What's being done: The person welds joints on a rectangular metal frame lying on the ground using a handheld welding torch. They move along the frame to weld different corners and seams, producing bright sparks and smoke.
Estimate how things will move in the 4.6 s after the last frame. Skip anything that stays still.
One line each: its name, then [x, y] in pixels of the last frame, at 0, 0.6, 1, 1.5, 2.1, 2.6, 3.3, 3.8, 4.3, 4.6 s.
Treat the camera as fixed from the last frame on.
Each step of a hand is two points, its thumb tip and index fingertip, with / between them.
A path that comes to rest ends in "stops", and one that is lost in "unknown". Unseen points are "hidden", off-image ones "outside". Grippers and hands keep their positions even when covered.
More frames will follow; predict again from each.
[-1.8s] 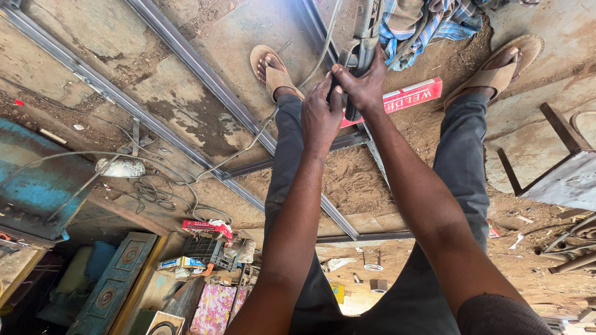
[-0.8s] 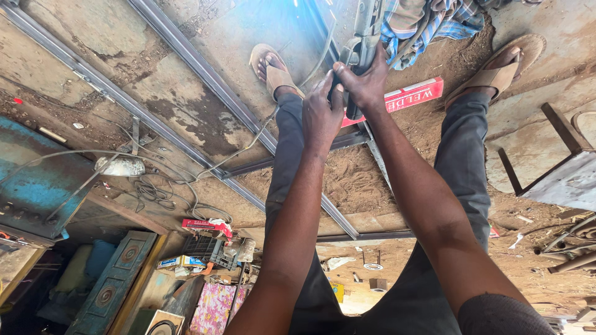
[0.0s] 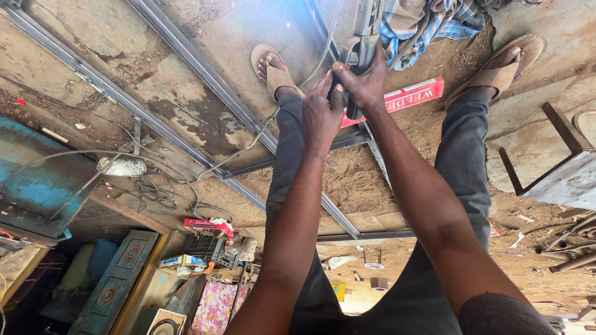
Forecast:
welding electrode holder: [366, 47] [371, 52] [372, 62] stops
left hand: [340, 85]/[330, 71] [340, 90]/[334, 71] [347, 101]/[340, 87] stops
right hand: [337, 65]/[360, 39] [341, 68]/[367, 40] [346, 82]/[368, 55] [343, 81]/[365, 56] stops

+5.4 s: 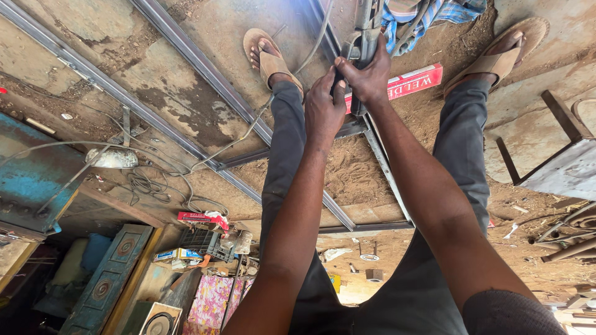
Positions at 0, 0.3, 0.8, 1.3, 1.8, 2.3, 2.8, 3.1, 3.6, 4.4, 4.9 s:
welding electrode holder: [366, 42] [366, 42] [366, 43] [365, 41] [345, 54] [273, 55] [256, 35] [257, 36] [254, 39] [255, 34] [258, 32]
left hand: [342, 81]/[333, 67] [341, 82]/[334, 67] [340, 83]/[335, 66] [340, 80]/[333, 63] [328, 91]/[323, 77] [292, 78]/[285, 65] [263, 65]/[275, 45] [265, 64]/[278, 45] [266, 68]/[274, 50] [265, 66]/[275, 46] [278, 58]/[293, 40]
right hand: [340, 59]/[360, 36] [342, 61]/[360, 37] [341, 60]/[359, 38] [339, 58]/[357, 36] [321, 84]/[356, 44] [270, 80]/[273, 47] [256, 59]/[252, 27] [254, 61]/[250, 31] [254, 65]/[249, 37] [252, 62]/[253, 33] [246, 61]/[247, 36]

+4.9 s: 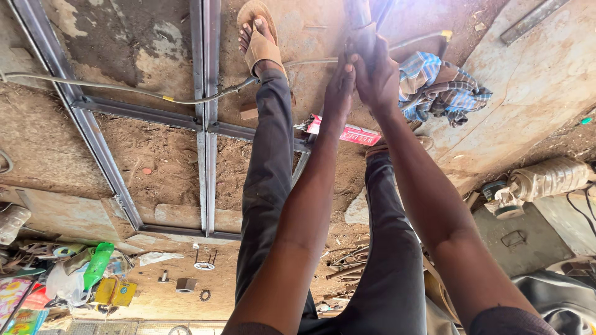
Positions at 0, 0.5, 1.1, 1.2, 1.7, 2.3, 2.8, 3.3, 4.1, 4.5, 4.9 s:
left hand: [352, 64]/[353, 55] [350, 64]/[352, 49] [350, 61]/[347, 43] [351, 61]/[347, 44] [351, 64]/[350, 48] [350, 62]/[346, 46] [350, 61]/[348, 47] [351, 62]/[352, 50] [351, 61]/[347, 44] [351, 60]/[352, 46] [350, 61]/[354, 49]

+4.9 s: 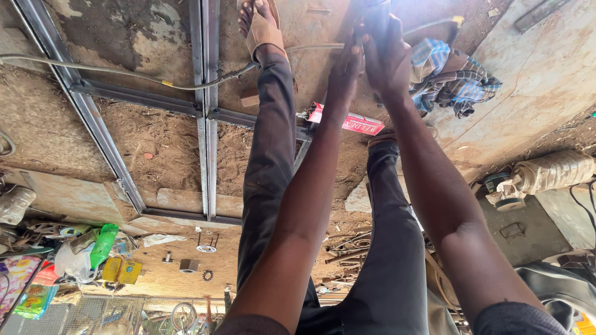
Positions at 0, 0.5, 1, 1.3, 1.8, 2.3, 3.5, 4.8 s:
welding electrode holder: [375, 19] [360, 42] [364, 43] [367, 40] stops
left hand: [355, 49]/[360, 36] [350, 71]/[340, 53] [354, 68]/[346, 51] [357, 66]/[356, 54] [357, 63]/[356, 49] [357, 62]/[349, 45] [357, 64]/[358, 52] [356, 64]/[359, 56]
right hand: [367, 33]/[381, 17] [353, 63]/[367, 44] [357, 61]/[372, 43] [358, 59]/[371, 45] stops

